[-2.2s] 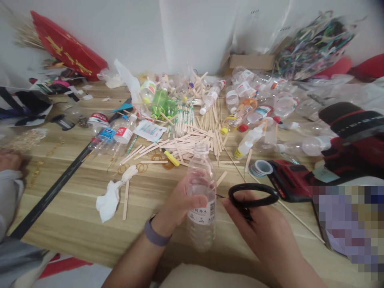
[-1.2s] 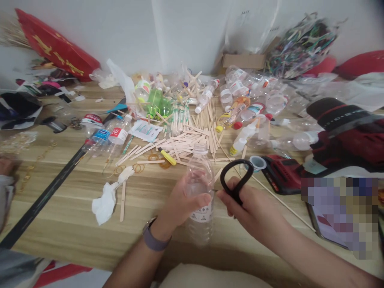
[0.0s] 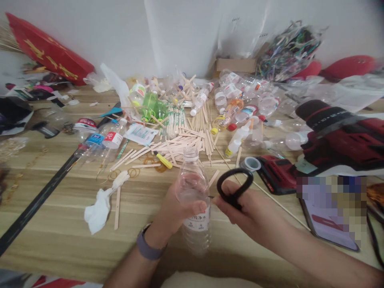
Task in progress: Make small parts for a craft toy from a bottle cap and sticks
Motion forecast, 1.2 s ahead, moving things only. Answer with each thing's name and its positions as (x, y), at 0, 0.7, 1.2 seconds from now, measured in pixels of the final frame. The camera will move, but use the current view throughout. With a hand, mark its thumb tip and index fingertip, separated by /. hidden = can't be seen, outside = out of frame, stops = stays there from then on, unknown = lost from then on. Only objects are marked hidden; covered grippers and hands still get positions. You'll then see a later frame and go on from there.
clear plastic bottle with white label: (195, 203) (196, 213) (196, 211)
large black scissors: (233, 195) (234, 216) (231, 197)

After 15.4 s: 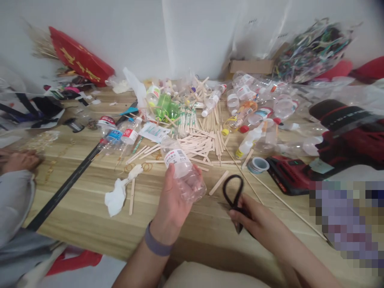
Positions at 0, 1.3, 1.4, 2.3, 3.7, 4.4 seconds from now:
clear plastic bottle with white label: (182, 167) (186, 167) (186, 167) (182, 163) (188, 178) (191, 175)
large black scissors: (237, 206) (236, 209) (235, 209) (226, 206) (232, 249) (240, 229)
left hand: (172, 164)/(187, 162) (173, 157)/(198, 162) (173, 158)/(197, 161) (194, 157)/(192, 162) (181, 184)/(200, 173) (181, 166)/(200, 170)
right hand: (229, 208)/(235, 212) (215, 197)/(218, 210) (216, 196)/(219, 210) (217, 195)/(220, 202) (218, 236)/(206, 224) (215, 215)/(213, 224)

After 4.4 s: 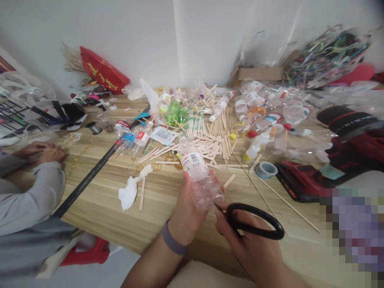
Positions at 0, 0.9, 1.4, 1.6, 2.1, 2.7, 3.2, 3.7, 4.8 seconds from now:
clear plastic bottle with white label: (199, 174) (191, 171) (190, 171) (184, 165) (187, 166) (185, 165) (185, 167) (189, 168) (199, 164)
large black scissors: (243, 222) (241, 219) (235, 217) (225, 203) (233, 209) (232, 212) (232, 213) (234, 213) (239, 205)
left hand: (190, 165)/(207, 170) (198, 170)/(198, 168) (198, 167)/(198, 169) (192, 163)/(192, 164) (201, 168)/(195, 164) (200, 167)/(196, 167) (201, 167)/(196, 167) (206, 167)/(199, 168) (215, 168)/(211, 170)
right hand: (220, 211)/(218, 220) (219, 196)/(223, 209) (214, 188)/(214, 199) (216, 191)/(217, 199) (215, 190)/(214, 197) (212, 186)/(213, 197) (212, 187)/(212, 199) (214, 188)/(217, 202) (220, 190)/(223, 199)

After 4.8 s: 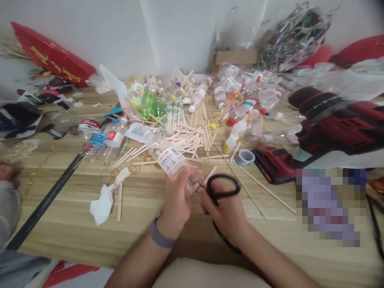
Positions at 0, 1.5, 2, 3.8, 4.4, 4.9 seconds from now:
large black scissors: (218, 202) (216, 210) (219, 213) (204, 201) (210, 191) (219, 208)
left hand: (191, 167)/(189, 168) (185, 166)/(182, 165) (185, 166)/(182, 164) (186, 166)/(185, 168) stops

